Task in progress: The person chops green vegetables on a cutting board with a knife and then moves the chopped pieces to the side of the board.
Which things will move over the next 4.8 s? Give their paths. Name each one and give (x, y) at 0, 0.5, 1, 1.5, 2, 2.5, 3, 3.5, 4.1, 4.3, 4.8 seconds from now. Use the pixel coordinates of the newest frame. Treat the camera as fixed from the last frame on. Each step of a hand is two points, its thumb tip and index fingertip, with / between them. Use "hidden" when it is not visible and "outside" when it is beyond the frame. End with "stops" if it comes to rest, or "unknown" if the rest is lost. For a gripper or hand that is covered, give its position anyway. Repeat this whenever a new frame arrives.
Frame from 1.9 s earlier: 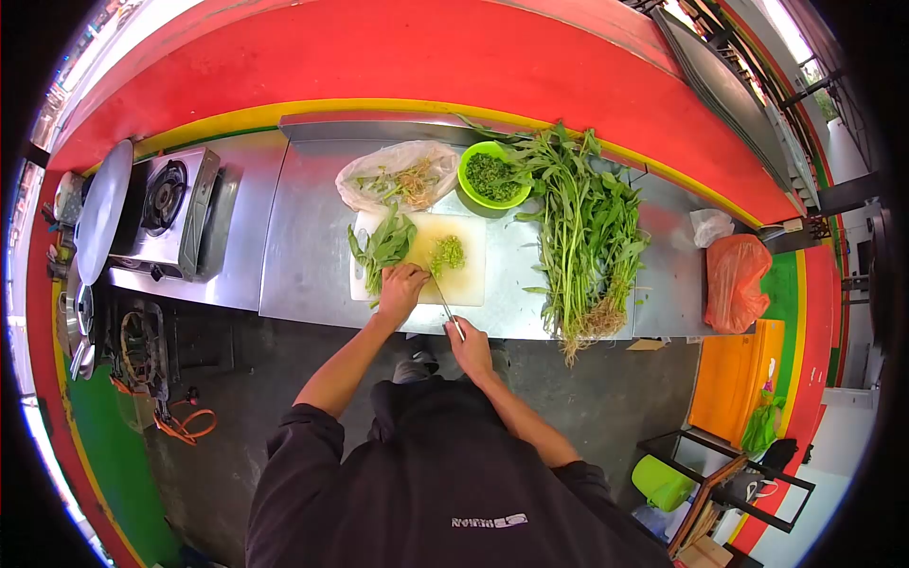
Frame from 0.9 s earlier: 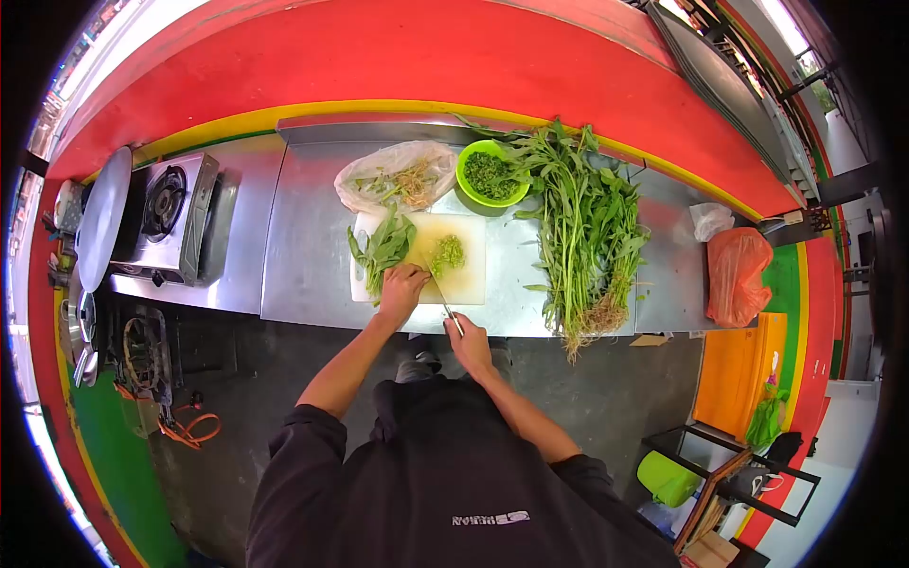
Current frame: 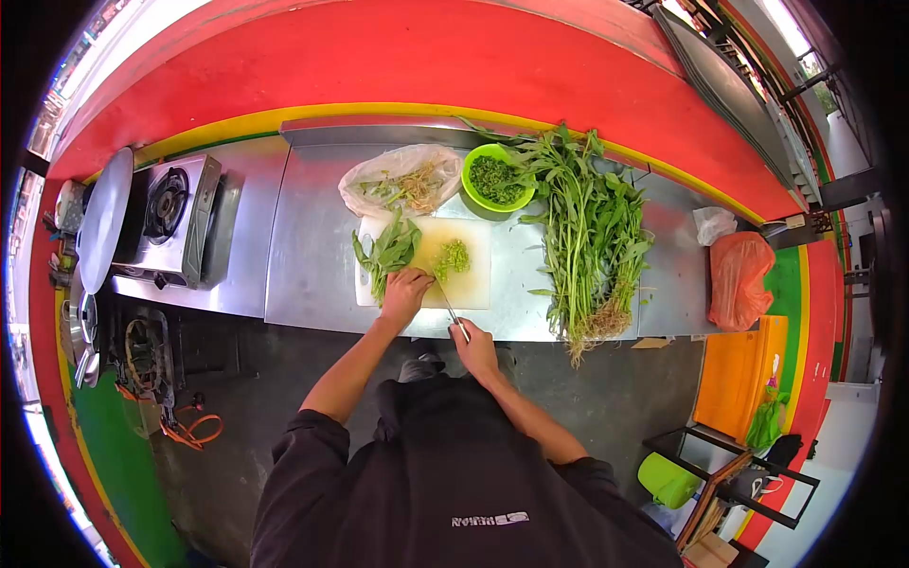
right hand: (453, 322)/(456, 317) (452, 320)/(455, 317) (457, 323)/(458, 320) (459, 319)/(458, 318) (452, 304)/(452, 305) stops

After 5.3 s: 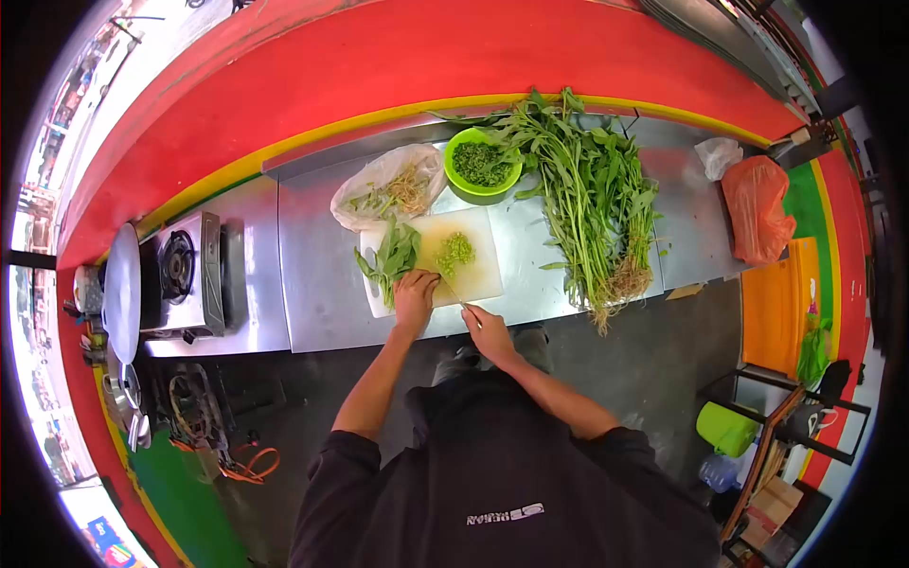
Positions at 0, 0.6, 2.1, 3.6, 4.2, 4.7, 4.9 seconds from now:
right hand: (465, 309)/(465, 301) (473, 309)/(472, 303) (481, 319)/(480, 312) (475, 318)/(474, 310) (476, 321)/(475, 313) (474, 318)/(473, 313) (471, 314)/(470, 309)

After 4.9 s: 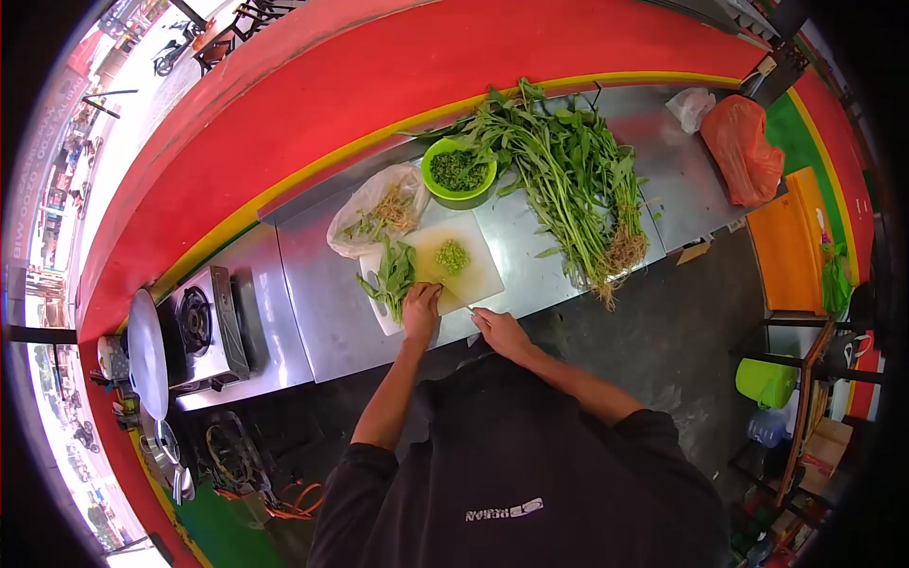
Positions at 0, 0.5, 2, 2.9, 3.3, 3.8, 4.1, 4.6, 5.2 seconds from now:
right hand: (474, 313)/(474, 309) (475, 316)/(474, 309) (466, 312)/(467, 305) (463, 308)/(465, 301) (467, 312)/(468, 305) (466, 308)/(468, 303) (465, 308)/(469, 304) (459, 303)/(462, 299) (472, 312)/(474, 309)

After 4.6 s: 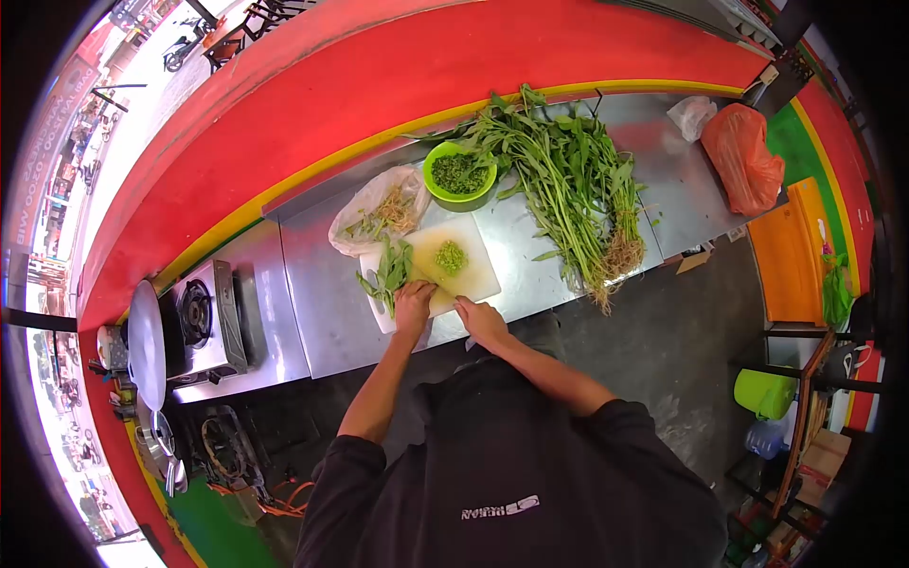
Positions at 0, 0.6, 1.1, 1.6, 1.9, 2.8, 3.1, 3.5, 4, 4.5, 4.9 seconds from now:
right hand: (456, 303)/(459, 299) (468, 311)/(471, 309) (468, 310)/(475, 315) (466, 306)/(477, 308) (472, 310)/(486, 324) (469, 311)/(483, 326) stops

